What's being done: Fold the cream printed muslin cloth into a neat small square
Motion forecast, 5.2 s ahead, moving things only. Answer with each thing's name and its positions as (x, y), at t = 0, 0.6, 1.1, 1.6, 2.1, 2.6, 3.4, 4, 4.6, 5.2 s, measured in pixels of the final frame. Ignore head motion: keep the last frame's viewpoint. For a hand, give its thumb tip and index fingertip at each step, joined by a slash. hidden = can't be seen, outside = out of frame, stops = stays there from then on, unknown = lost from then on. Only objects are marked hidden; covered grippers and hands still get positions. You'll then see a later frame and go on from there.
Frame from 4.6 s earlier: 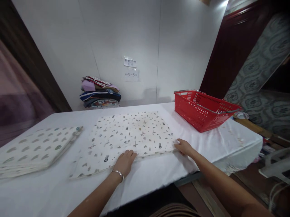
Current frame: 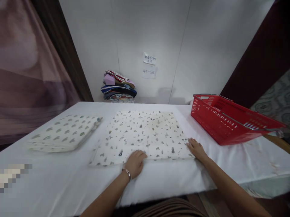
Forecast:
cream muslin cloth with small mixed prints: (144, 133) (144, 133) (145, 134) (145, 133) (149, 134) (150, 135) (148, 136) (147, 135) (145, 136) (145, 136)
left hand: (140, 162)/(148, 158) (149, 158)/(153, 156) (157, 157)/(158, 155) (157, 157)/(158, 154) (158, 160)/(159, 158) (151, 161)/(153, 158) (117, 167)/(121, 161) (93, 164)/(89, 169) stops
right hand: (188, 143)/(188, 139) (189, 159)/(183, 155) (179, 162)/(174, 156) (184, 156)/(179, 153) (192, 160)/(186, 156) (170, 160)/(163, 155) (147, 162)/(142, 160) (128, 166)/(126, 165) (119, 165)/(120, 165) (116, 169)/(117, 167)

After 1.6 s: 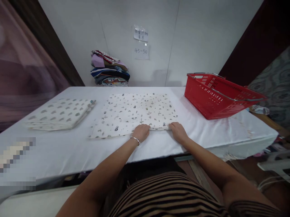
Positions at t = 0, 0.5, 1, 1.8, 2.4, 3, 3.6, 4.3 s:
left hand: (148, 131)/(149, 129) (149, 133)/(151, 132) (143, 134)/(145, 132) (112, 140)/(116, 135) (90, 138)/(87, 142) (88, 139)/(87, 141) stops
right hand: (172, 129)/(169, 127) (179, 131)/(174, 130) (160, 132)/(154, 129) (140, 135)/(135, 134) (122, 139)/(121, 138) (114, 138)/(115, 138) (112, 141)/(113, 140) (112, 137)/(113, 139)

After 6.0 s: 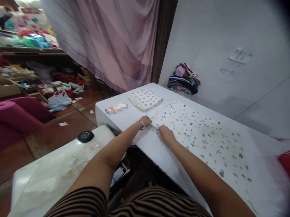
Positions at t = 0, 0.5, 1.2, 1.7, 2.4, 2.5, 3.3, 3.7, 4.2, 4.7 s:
right hand: (160, 131)/(158, 131) (161, 133)/(158, 132) (158, 132)/(158, 132) (159, 132)/(158, 132) (159, 133)/(156, 132) (159, 132)/(156, 130) (154, 124)/(154, 125) (154, 124)/(153, 124) (153, 124)/(152, 126) (153, 124)/(150, 127)

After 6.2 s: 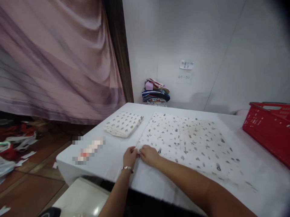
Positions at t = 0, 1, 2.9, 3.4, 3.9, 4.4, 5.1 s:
left hand: (136, 149)/(135, 148) (142, 152)/(142, 150) (153, 156)/(153, 157) (150, 156)/(152, 156) (150, 156)/(152, 156) stops
right hand: (142, 154)/(141, 156) (174, 164)/(171, 163) (174, 161)/(171, 162) (175, 162)/(170, 160) (175, 165)/(174, 165) (173, 162)/(172, 161) (173, 162)/(172, 162)

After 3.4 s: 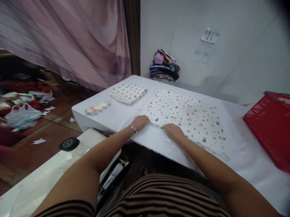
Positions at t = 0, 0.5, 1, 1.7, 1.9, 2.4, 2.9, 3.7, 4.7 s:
left hand: (147, 122)/(148, 122) (147, 122)/(148, 122) (146, 120)/(149, 120) (146, 120)/(148, 121) (145, 119)/(147, 120) (141, 114)/(143, 114) (138, 118)/(142, 117) (138, 116)/(141, 116) (136, 117)/(139, 115)
right hand: (167, 130)/(164, 128) (167, 131)/(166, 132) (166, 129)/(165, 129) (166, 129)/(164, 129) (165, 130)/(164, 130) (167, 129)/(164, 128) (166, 130)/(164, 130) (166, 130)/(163, 127) (225, 149)/(224, 152)

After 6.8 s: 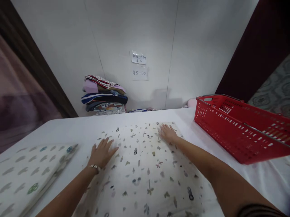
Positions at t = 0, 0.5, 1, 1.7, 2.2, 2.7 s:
left hand: (113, 150)/(112, 143) (112, 140)/(110, 136) unknown
right hand: (160, 133)/(161, 127) (164, 124)/(164, 121) (174, 122)/(173, 122) (147, 129)/(146, 123) (141, 133)/(142, 127) (166, 133)/(167, 127)

